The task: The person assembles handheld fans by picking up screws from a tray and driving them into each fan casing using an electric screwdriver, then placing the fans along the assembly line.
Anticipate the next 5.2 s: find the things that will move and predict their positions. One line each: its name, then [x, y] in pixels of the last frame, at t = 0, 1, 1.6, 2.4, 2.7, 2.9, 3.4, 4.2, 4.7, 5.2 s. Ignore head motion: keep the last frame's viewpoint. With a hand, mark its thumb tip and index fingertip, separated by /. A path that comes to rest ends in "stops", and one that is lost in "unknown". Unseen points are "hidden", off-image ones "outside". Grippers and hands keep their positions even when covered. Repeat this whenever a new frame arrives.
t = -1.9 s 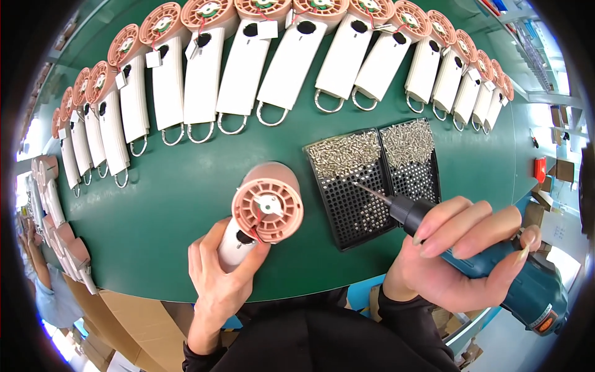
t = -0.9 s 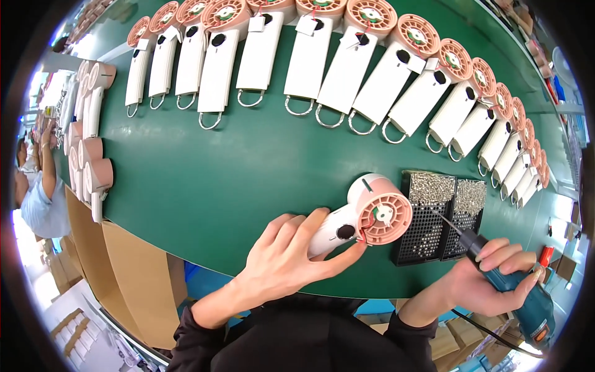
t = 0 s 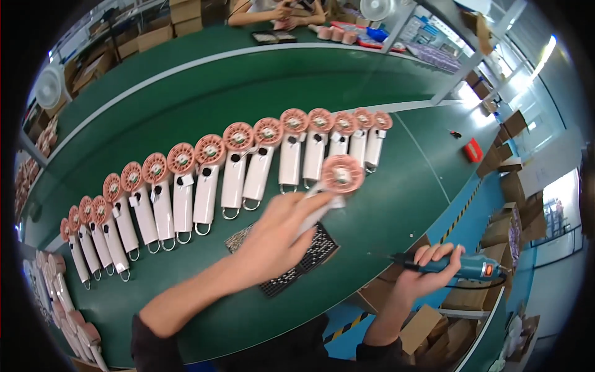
teal electric screwdriver: [454, 265] [469, 299] [328, 246] [315, 269] [266, 316] [262, 327] [241, 325] [256, 337] [315, 255] [316, 260]
white and pink handheld fan: [321, 200] [376, 138] [389, 136] stops
white and pink handheld fan: [94, 346] [94, 346] [94, 346] [143, 325] [191, 288] [192, 278] [192, 278] [189, 280] [220, 314] [226, 310]
left hand: [309, 233]/[326, 198] [385, 171]/[382, 157] [75, 284]/[69, 282] [147, 328]/[148, 323] [203, 299]/[190, 287] [210, 287]/[192, 275] [209, 286]/[189, 276] [205, 290]/[188, 278] [214, 332]/[204, 314] [216, 329]/[223, 305]
right hand: [462, 250]/[459, 240] [474, 284]/[473, 276] [393, 208]/[366, 219] [317, 248]/[298, 228] [273, 319]/[266, 286] [264, 339]/[265, 306] [243, 341]/[245, 311] [272, 367]/[261, 336] [291, 238]/[307, 219] [302, 240]/[310, 223]

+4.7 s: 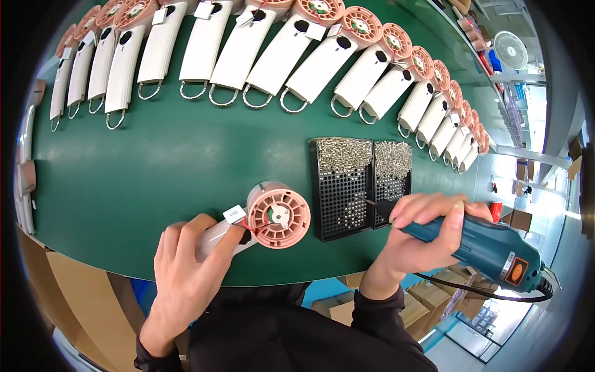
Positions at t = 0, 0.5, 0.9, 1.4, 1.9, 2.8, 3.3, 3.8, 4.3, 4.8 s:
teal electric screwdriver: [470, 240] [468, 246] [434, 333] [382, 348] [386, 325] [459, 261] [418, 330] [389, 327] [467, 296] [478, 214]
white and pink handheld fan: [246, 231] [262, 230] [275, 229] [278, 231] [274, 231] [271, 236] [280, 242] [283, 243] [263, 236] [242, 225]
left hand: [221, 250]/[232, 227] [230, 250]/[272, 226] [237, 252]/[281, 228] [242, 254]/[283, 229] [237, 254]/[281, 229] [237, 256]/[279, 236] [244, 263]/[285, 241] [246, 268]/[282, 245] [233, 256]/[275, 232] [224, 244]/[257, 222]
right hand: [460, 210]/[475, 200] [471, 220]/[483, 209] [450, 354]/[480, 314] [342, 334]/[392, 312] [401, 370]/[442, 339] [466, 246]/[476, 229] [436, 355]/[465, 317] [316, 297]/[388, 272] [493, 303]/[511, 272] [477, 186]/[483, 182]

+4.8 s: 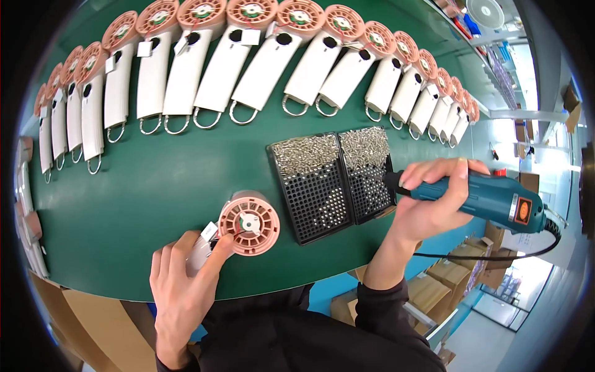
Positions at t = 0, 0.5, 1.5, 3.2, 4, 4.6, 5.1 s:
teal electric screwdriver: [470, 193] [469, 199] [467, 282] [471, 322] [454, 287] [473, 240] [466, 224]
white and pink handheld fan: [221, 242] [219, 240] [237, 240] [403, 211] [458, 182] stops
white and pink handheld fan: [34, 240] [34, 240] [34, 240] [34, 240] [34, 240] [35, 239] [52, 252]
left hand: [208, 263]/[229, 238] [207, 259]/[226, 235] [213, 264]/[243, 235] [370, 247]/[384, 203] [403, 189]/[405, 144] [37, 239]/[30, 242] [57, 254]/[56, 254]
right hand: [463, 161]/[469, 156] [459, 164]/[467, 159] [504, 274]/[516, 242] [487, 333]/[496, 319] [483, 293]/[473, 285] [496, 222]/[469, 214] [432, 180]/[453, 162]

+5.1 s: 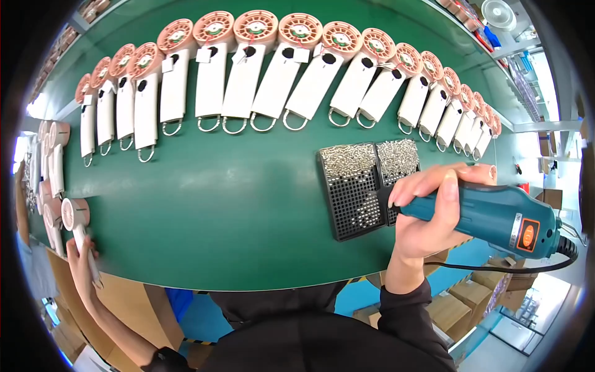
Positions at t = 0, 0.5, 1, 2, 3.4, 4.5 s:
teal electric screwdriver: [479, 214] [471, 187] [468, 208] [404, 276] [465, 214] [348, 301]
white and pink handheld fan: [80, 234] [197, 232] [271, 187] [278, 185] [279, 244] [297, 247]
left hand: [85, 236]/[84, 237] [212, 259]/[201, 227] [305, 214]/[279, 181] [309, 209]/[284, 184] [253, 263]/[285, 236] [268, 271]/[297, 243]
right hand: [449, 177]/[466, 163] [444, 153]/[457, 146] [477, 184]/[484, 167] [390, 297]/[417, 267] [445, 181]/[462, 171] [329, 299]/[373, 260]

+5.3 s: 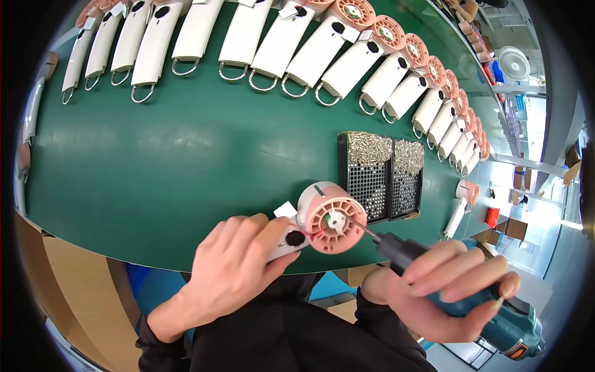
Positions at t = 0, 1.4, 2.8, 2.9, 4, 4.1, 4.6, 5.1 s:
teal electric screwdriver: [460, 298] [446, 305] [459, 303] [459, 304] [399, 311] [397, 320] [482, 240] [478, 221]
white and pink handheld fan: [297, 232] [237, 214] [251, 209] [272, 227] [278, 235] [278, 236] [281, 219] [288, 211]
left hand: [283, 257]/[276, 217] [298, 253]/[308, 238] [243, 235]/[262, 195] [251, 244]/[289, 213] [264, 253]/[295, 222] [264, 253]/[297, 222] [256, 240]/[299, 206] [273, 231]/[302, 196]
right hand: [494, 319]/[505, 287] [474, 322]/[483, 289] [491, 318]/[503, 280] [495, 324]/[513, 279] [351, 292]/[385, 250] [346, 296]/[383, 258] [496, 225]/[507, 206] [474, 195]/[482, 188]

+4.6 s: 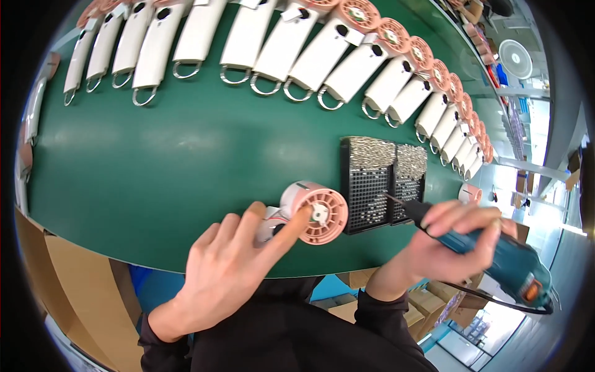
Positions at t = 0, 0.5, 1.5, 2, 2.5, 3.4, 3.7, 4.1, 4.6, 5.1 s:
teal electric screwdriver: [483, 249] [480, 229] [463, 292] [443, 315] [482, 278] [489, 215] [490, 227] [484, 282] [475, 264] [487, 295]
white and pink handheld fan: [284, 223] [291, 215] [294, 216] [294, 214] [294, 213] [288, 212] [295, 216] [294, 220] [295, 224] [286, 221]
left hand: [258, 244]/[302, 211] [275, 235]/[305, 201] [269, 235]/[312, 199] unknown
right hand: [498, 234]/[509, 216] [477, 203]/[485, 195] [470, 291]/[488, 255] [389, 292]/[422, 270] [498, 278]/[515, 257] [482, 184]/[489, 181] [494, 202]/[500, 194] [503, 285]/[519, 254] [428, 228]/[459, 216] [424, 278]/[463, 256]

